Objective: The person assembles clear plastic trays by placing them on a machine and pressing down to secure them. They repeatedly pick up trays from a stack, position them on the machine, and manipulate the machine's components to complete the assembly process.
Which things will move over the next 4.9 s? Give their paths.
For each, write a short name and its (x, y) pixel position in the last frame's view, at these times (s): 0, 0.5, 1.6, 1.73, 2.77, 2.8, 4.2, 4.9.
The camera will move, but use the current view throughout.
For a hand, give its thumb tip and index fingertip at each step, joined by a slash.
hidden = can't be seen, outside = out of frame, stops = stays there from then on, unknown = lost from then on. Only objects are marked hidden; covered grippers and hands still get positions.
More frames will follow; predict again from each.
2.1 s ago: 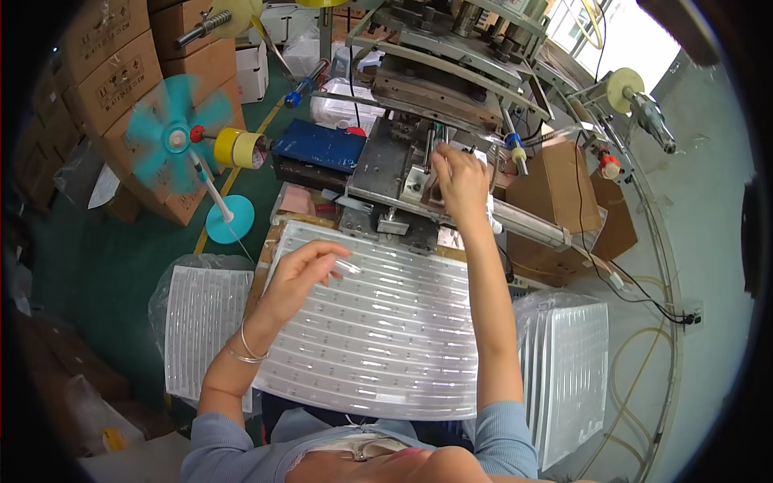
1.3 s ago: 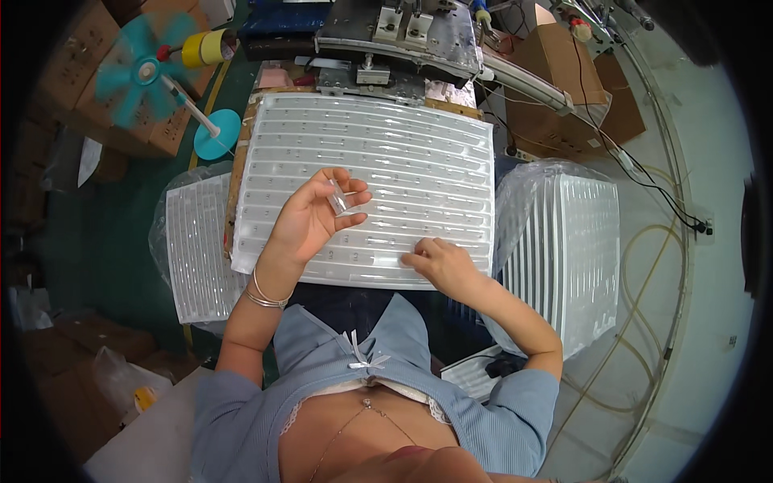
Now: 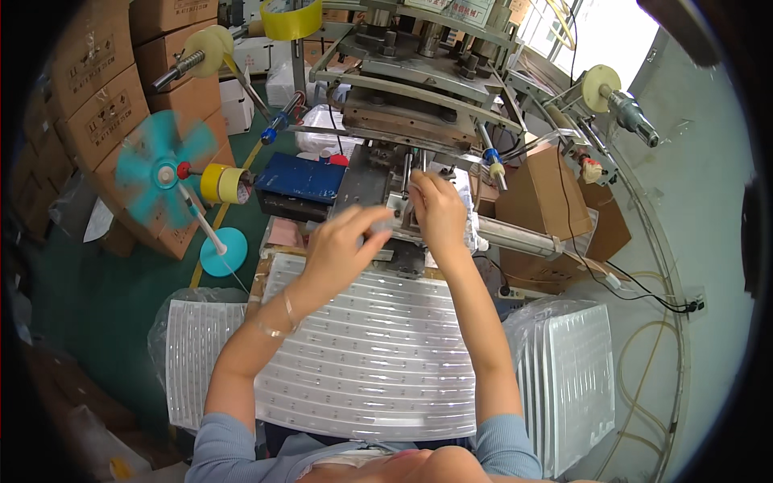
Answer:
small clear plastic cap: (384, 226) (410, 392) hidden hidden hidden hidden hidden hidden
small clear plastic cap: (419, 176) (427, 179) (427, 179) (427, 179) (371, 382) (373, 386) hidden hidden
small clear plastic cap: hidden hidden (466, 324) (454, 302) (417, 174) (417, 174) (417, 174) (355, 302)
small clear plastic cap: hidden hidden hidden hidden hidden hidden (478, 281) (422, 168)
left hand: (381, 235)/(384, 210) (407, 394)/(410, 383) (404, 411)/(420, 399) (402, 367)/(417, 349) (388, 403)/(384, 383) (389, 403)/(384, 383) (391, 258)/(390, 230) (363, 312)/(361, 292)
right hand: (414, 186)/(416, 173) (450, 285)/(455, 266) (474, 322)/(469, 312) (466, 305)/(464, 296) (456, 254)/(470, 230) (461, 272)/(473, 248) (483, 295)/(487, 278) (424, 189)/(434, 172)

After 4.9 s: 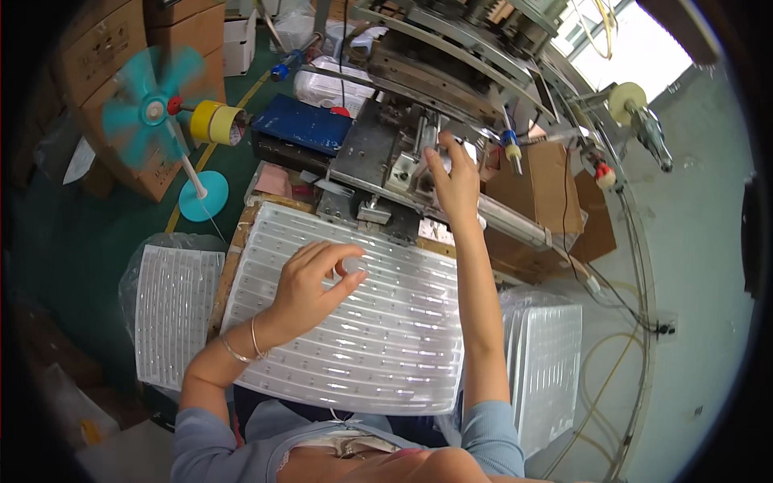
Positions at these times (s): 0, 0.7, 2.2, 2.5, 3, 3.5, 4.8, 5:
small clear plastic cap: (350, 264) (346, 347) (288, 256) (249, 287) (189, 325) hidden hidden hidden
small clear plastic cap: (435, 133) hidden (312, 230) (267, 262) (194, 316) hidden hidden hidden
small clear plastic cap: hidden (435, 389) (426, 135) hidden hidden hidden (377, 166) (365, 227)
small clear plastic cap: hidden hidden hidden hidden hidden (292, 387) (436, 133) (436, 134)
left hand: (358, 276)/(359, 254) (356, 349)/(359, 342) (305, 223)/(319, 209) (249, 255)/(270, 244) (184, 300)/(187, 284) (274, 389)/(278, 379) (378, 176)/(382, 164) (369, 239)/(373, 218)
right hand: (433, 155)/(446, 140) (446, 394)/(435, 388) (425, 138)/(431, 133) (468, 177)/(473, 166) (315, 371)/(308, 357) (297, 394)/(298, 383) (421, 146)/(427, 133) (419, 145)/(431, 130)

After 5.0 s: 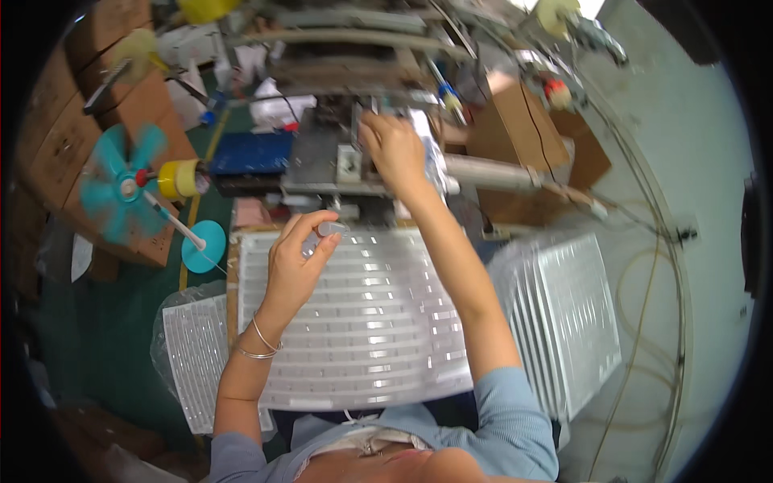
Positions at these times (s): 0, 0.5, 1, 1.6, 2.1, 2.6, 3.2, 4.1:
small clear plastic cap: (368, 117) hidden hidden hidden (371, 120) (343, 155) (248, 335) (341, 383)
small clear plastic cap: hidden (477, 366) (528, 355) (526, 320) (452, 236) (377, 129) hidden hidden
left hand: (336, 239)/(334, 218) (450, 378)/(458, 371) (467, 376)/(480, 367) (454, 352)/(462, 335) (318, 219)/(313, 191) (344, 170)/(339, 147) (243, 328)/(236, 311) (334, 376)/(334, 354)
right hand: (364, 133)/(371, 115) (475, 370)/(474, 358) (512, 355)/(520, 346) (532, 325)/(532, 316) (465, 250)/(464, 233) (382, 133)/(384, 121) (468, 246)/(486, 227) (540, 425)/(541, 426)

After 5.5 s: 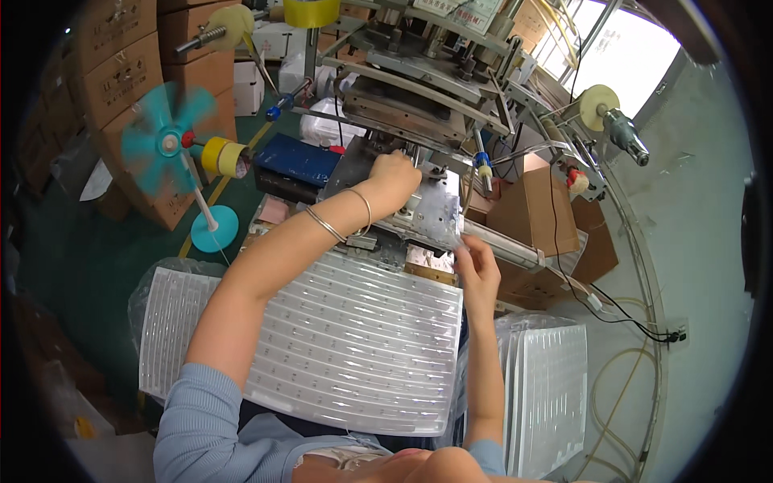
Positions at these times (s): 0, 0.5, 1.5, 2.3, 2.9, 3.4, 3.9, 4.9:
small clear plastic cap: (460, 242) (415, 165) hidden hidden hidden (291, 322) hidden hidden
small clear plastic cap: hidden hidden (322, 378) (419, 329) (437, 200) (393, 163) stops
left hand: (396, 182)/(408, 176) (275, 277)/(278, 253) (288, 416)/(294, 400) (277, 411)/(298, 400) (423, 196)/(419, 174) (297, 338)/(297, 312) (300, 418)/(305, 409) (398, 191)/(386, 166)
right hand: (461, 250)/(464, 238) (412, 170)/(419, 162) (351, 376)/(352, 360) (440, 336)/(441, 321) (445, 215)/(453, 202) (408, 196)/(424, 177) (332, 420)/(331, 407) (445, 235)/(449, 222)

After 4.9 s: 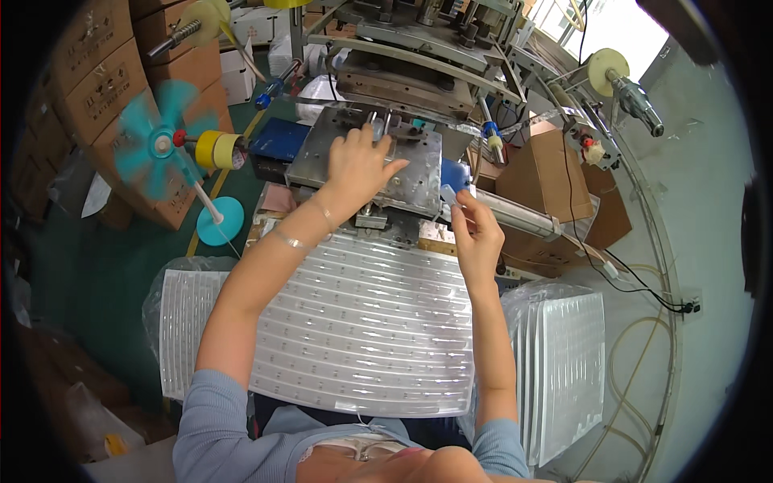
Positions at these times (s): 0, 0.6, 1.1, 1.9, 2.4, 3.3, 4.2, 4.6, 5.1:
small clear plastic cap: (449, 194) (418, 139) hidden hidden hidden (364, 402) hidden hidden hidden
small clear plastic cap: hidden hidden hidden (488, 297) (460, 209) hidden hidden (394, 130) (365, 210)
small clear plastic cap: hidden hidden hidden hidden hidden hidden (454, 342) (455, 258) (415, 135)
left hand: (401, 166)/(386, 142) (321, 322)/(322, 297) (338, 419)/(351, 408) (328, 338)/(330, 316) (421, 168)/(404, 149) (358, 411)/(363, 398) (365, 414)/(371, 402) (400, 190)/(392, 158) (360, 224)/(367, 199)
right hand: (455, 209)/(459, 195) (413, 151)/(420, 134) (374, 410)/(374, 397) (492, 298)/(492, 289) (464, 221)/(471, 207) (397, 392)/(395, 377) (455, 347)/(455, 341) (460, 269)/(464, 253) (411, 146)/(416, 137)

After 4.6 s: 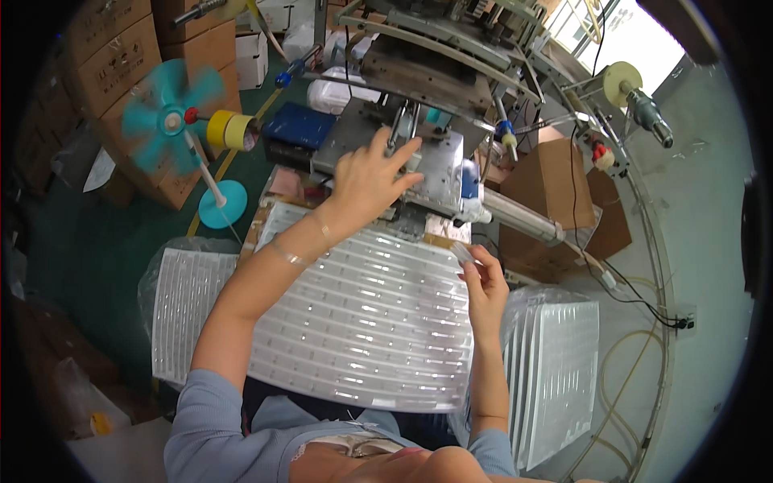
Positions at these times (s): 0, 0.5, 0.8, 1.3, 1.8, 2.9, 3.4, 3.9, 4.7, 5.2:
small clear plastic cap: (412, 122) (380, 196) hidden hidden hidden hidden hidden hidden hidden hidden
small clear plastic cap: (461, 254) (431, 129) hidden hidden hidden hidden hidden hidden hidden hidden
small clear plastic cap: hidden hidden hidden hidden (412, 402) (432, 133) hidden hidden hidden (304, 247)
small clear plastic cap: hidden hidden hidden hidden hidden hidden hidden (444, 398) (473, 206) (431, 134)
left hand: (414, 182)/(408, 150) (374, 210)/(383, 186) (368, 366)/(381, 346) (378, 411)/(391, 402) (357, 330)/(362, 305) (352, 286)/(359, 256) (396, 409)/(398, 397) (403, 400)/(404, 398) (432, 164)/(423, 138) (316, 253)/(320, 231)
right hand: (465, 264)/(471, 250) (426, 140)/(432, 132) (438, 187)/(457, 164) (408, 411)/(409, 400) (414, 402)/(417, 396) (426, 141)/(434, 132) (433, 390)/(427, 381) (445, 400)/(444, 391) (471, 211)/(476, 201) (427, 140)/(434, 138)

